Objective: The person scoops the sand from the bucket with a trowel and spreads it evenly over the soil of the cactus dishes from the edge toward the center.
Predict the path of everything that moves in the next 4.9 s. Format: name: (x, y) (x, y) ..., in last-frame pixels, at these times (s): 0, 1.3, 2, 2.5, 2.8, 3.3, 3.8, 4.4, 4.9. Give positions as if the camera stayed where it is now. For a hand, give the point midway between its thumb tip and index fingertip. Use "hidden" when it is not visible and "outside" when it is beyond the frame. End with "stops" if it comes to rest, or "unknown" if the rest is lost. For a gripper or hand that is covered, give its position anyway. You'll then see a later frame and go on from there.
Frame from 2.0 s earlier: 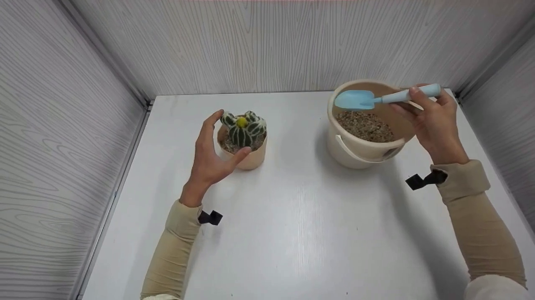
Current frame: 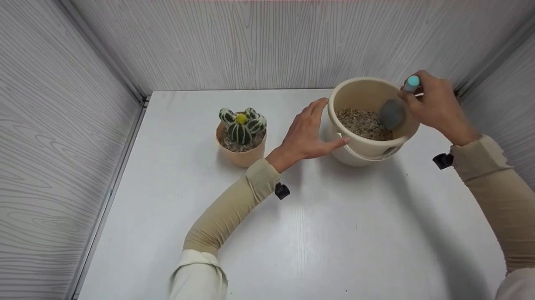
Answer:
light blue trowel: hidden (398, 103) (398, 102) (395, 105) (397, 106) (396, 109) (391, 112) (386, 115) (383, 114)

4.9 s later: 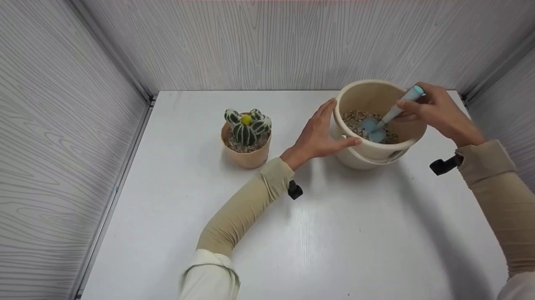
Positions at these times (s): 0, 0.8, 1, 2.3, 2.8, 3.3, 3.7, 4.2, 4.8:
light blue trowel: (389, 118) (384, 113) (384, 113) (385, 111) (389, 108) (392, 104) stops
left hand: (344, 115) (343, 115) (344, 115) (344, 115) (343, 115) (344, 115) (342, 115) (332, 123) (314, 142)
right hand: (395, 101) (394, 97) (395, 96) (401, 94) (406, 92) (413, 90) stops

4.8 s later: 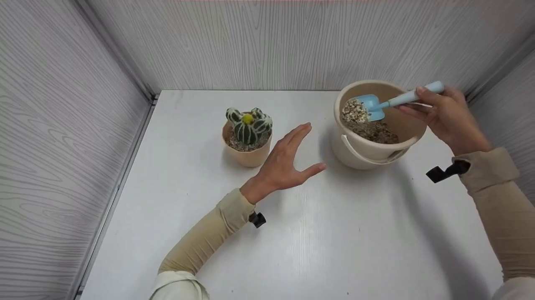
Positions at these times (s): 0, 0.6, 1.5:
light blue trowel: (391, 103) (388, 104) (377, 108)
left hand: (314, 141) (284, 155) (250, 153)
right hand: (412, 89) (410, 90) (400, 94)

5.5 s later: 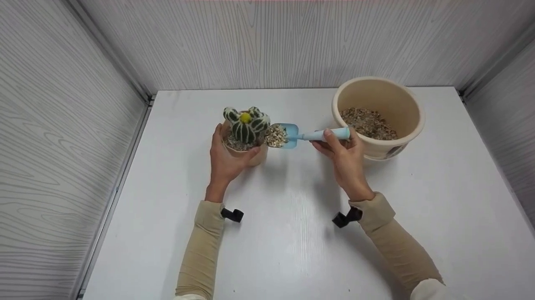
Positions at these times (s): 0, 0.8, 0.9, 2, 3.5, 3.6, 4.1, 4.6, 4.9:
light blue trowel: (306, 137) (300, 138) (299, 138) (298, 132) (298, 127) stops
right hand: (323, 127) (314, 131) (314, 131) (311, 124) (310, 116) stops

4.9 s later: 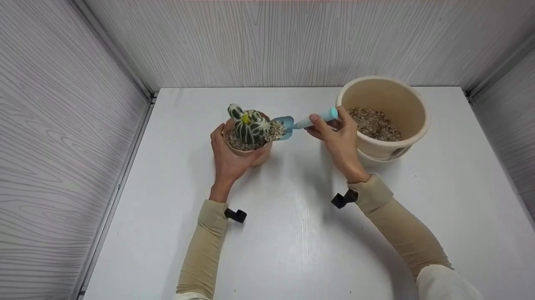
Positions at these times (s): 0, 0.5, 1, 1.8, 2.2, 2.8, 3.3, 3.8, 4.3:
right hand: (312, 113) (311, 112) (312, 110) (311, 109) (308, 107) (307, 107) stops

